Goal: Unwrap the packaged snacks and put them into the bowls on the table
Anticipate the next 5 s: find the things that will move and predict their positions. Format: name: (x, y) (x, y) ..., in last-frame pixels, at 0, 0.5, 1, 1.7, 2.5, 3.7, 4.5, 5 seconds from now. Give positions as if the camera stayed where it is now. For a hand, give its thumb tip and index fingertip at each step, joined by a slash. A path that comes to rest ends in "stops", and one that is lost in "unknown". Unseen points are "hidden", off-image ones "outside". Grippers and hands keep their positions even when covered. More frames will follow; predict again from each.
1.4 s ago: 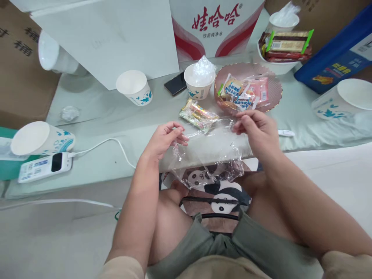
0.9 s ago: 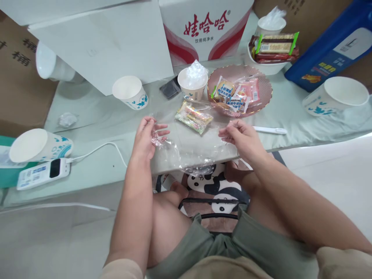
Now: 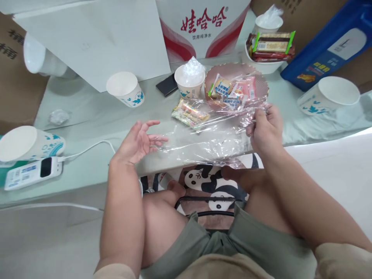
clear plastic wrap sheet: (212, 133) (211, 133) (217, 132) (209, 143) (197, 151) (206, 142) (199, 141) (211, 176)
left hand: (159, 134)/(161, 126) (160, 133)/(148, 121) (202, 157)/(207, 159) (214, 169)/(219, 166) (166, 129)/(162, 124) (172, 137)/(173, 145) (169, 134)/(164, 140) (166, 129)/(177, 133)
right hand: (254, 103)/(257, 111) (252, 103)/(249, 113) (255, 102)/(256, 114) (226, 164)/(218, 159) (237, 150)/(232, 158) (241, 124)/(240, 124) (205, 163)/(198, 149) (229, 153)/(223, 157)

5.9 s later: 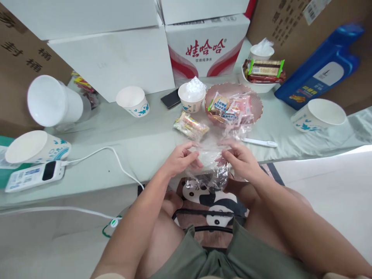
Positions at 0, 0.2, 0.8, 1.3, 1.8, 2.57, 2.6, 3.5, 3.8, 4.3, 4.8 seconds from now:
clear plastic wrap sheet: (191, 127) (191, 127) (191, 127) (191, 127) (191, 127) (191, 127) (191, 127) (191, 127) (191, 127) (192, 139) (197, 138)
bunch of yellow and green snack bars: (191, 127) (191, 127) (191, 127) (191, 127) (191, 127) (191, 127) (191, 127) (191, 127) (191, 127) (192, 139) (197, 138)
white utility knife: (259, 143) (259, 143) (259, 143) (259, 143) (259, 143) (259, 143) (259, 143) (259, 143) (259, 143) (259, 143) (250, 142)
left hand: (205, 155)/(203, 148) (199, 153)/(200, 151) (196, 147)/(191, 132) (199, 150)/(198, 145) (198, 159)/(198, 145) (210, 159)/(211, 151) (209, 158)/(210, 151) (148, 131)/(146, 133) (145, 132)/(143, 134) (184, 142)/(182, 132) (187, 141)/(188, 128)
right hand: (219, 152)/(215, 146) (224, 152)/(220, 155) (215, 151)/(219, 144) (218, 150)/(214, 143) (218, 155)/(220, 147) (213, 156)/(212, 144) (211, 157)/(211, 143) unknown

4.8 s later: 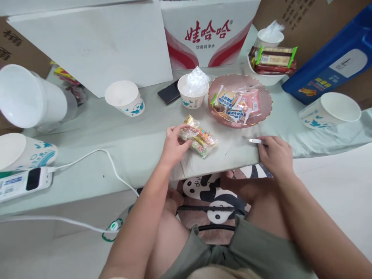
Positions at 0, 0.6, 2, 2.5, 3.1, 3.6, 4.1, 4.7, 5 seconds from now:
clear plastic wrap sheet: (199, 137) (197, 138) (196, 134) (196, 133) (201, 140) (195, 141) (205, 145) (202, 145) (194, 150)
bunch of yellow and green snack bars: (199, 137) (196, 138) (194, 134) (194, 134) (200, 141) (194, 143) (205, 145) (194, 150) (194, 150)
white utility knife: (256, 141) (216, 146) (199, 134) (219, 152) (259, 147) stops
left hand: (189, 141)/(190, 127) (194, 144)/(192, 132) (192, 141)/(191, 134) (191, 140)/(189, 134) (185, 136)/(187, 135) (167, 136)/(166, 134) (186, 139)/(182, 140) (166, 133)/(164, 134) (174, 132)/(174, 136)
right hand: (260, 144)/(256, 140) (210, 141)/(210, 140) (207, 136)/(205, 135) (227, 157)/(225, 156) (226, 148)/(216, 140) (227, 145)/(222, 148) (234, 149)/(231, 152) (243, 143)/(236, 143) (207, 154)/(205, 145)

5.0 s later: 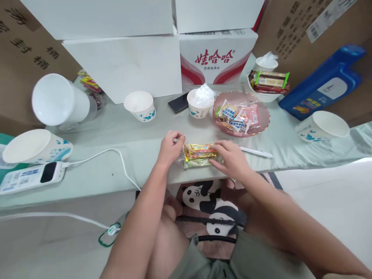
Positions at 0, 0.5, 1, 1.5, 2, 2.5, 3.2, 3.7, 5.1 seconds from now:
clear plastic wrap sheet: (199, 154) (200, 149) (191, 145) (191, 138) (191, 138) (190, 135) (186, 149) (191, 147) (205, 141)
bunch of yellow and green snack bars: (199, 155) (199, 155) (199, 155) (199, 155) (199, 155) (192, 141) (184, 153) (203, 142) (234, 99)
left hand: (183, 136)/(183, 140) (179, 132)/(179, 136) (176, 131)/(177, 135) (172, 130)/(172, 132) (167, 127)/(161, 123) (186, 145)/(187, 149) (172, 149)/(166, 151) (183, 136)/(179, 138) (190, 129)/(186, 131)
right hand: (212, 157)/(210, 150) (217, 142)/(215, 145) (206, 146)/(207, 148) (208, 126)/(208, 130) (206, 123)/(197, 115) (197, 109)/(193, 110) (195, 161)/(188, 147) (200, 159)/(201, 133) (237, 112)/(235, 101)

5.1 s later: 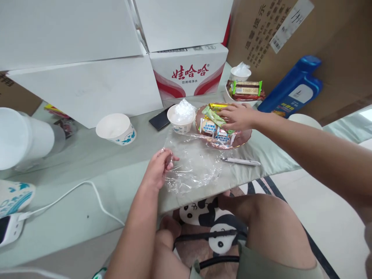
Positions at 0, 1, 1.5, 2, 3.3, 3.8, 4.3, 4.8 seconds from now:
clear plastic wrap sheet: (192, 163) (185, 166) (182, 168) (186, 174) (208, 181) (210, 191) (203, 192) (201, 190)
left hand: (174, 152)/(170, 154) (158, 158)/(157, 159) (150, 157)/(152, 161) (155, 165)/(155, 170) (181, 176)/(173, 177) (185, 181)/(174, 180) (180, 179)/(174, 174) (179, 188)/(174, 170)
right hand: (220, 125)/(218, 115) (207, 186)/(208, 192) (212, 185)/(217, 193) (225, 186)/(230, 189) (241, 176)/(241, 161) (246, 188)/(247, 182) (232, 208)/(242, 191) (233, 203)/(244, 190)

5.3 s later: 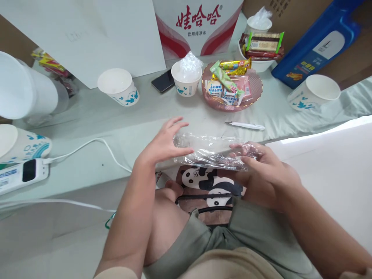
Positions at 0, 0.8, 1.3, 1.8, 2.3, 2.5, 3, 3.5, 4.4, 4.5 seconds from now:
clear plastic wrap sheet: (214, 152) (204, 131) (199, 137) (205, 136) (200, 145) (203, 137) (201, 132) (191, 137) (167, 121) (160, 113)
left hand: (195, 153)/(191, 127) (205, 125)/(201, 128) (195, 135)/(197, 133) (196, 136)/(198, 125) (188, 120)/(191, 129) (196, 134)/(193, 121) (195, 130)/(194, 128) unknown
right hand: (235, 158)/(233, 153) (207, 134)/(206, 133) (206, 136)/(206, 123) (211, 130)/(211, 129) (219, 137)/(211, 143) (212, 132)/(217, 120) (209, 131)/(208, 125) (212, 148)/(196, 142) (173, 127)/(173, 112) (166, 117)/(165, 107)

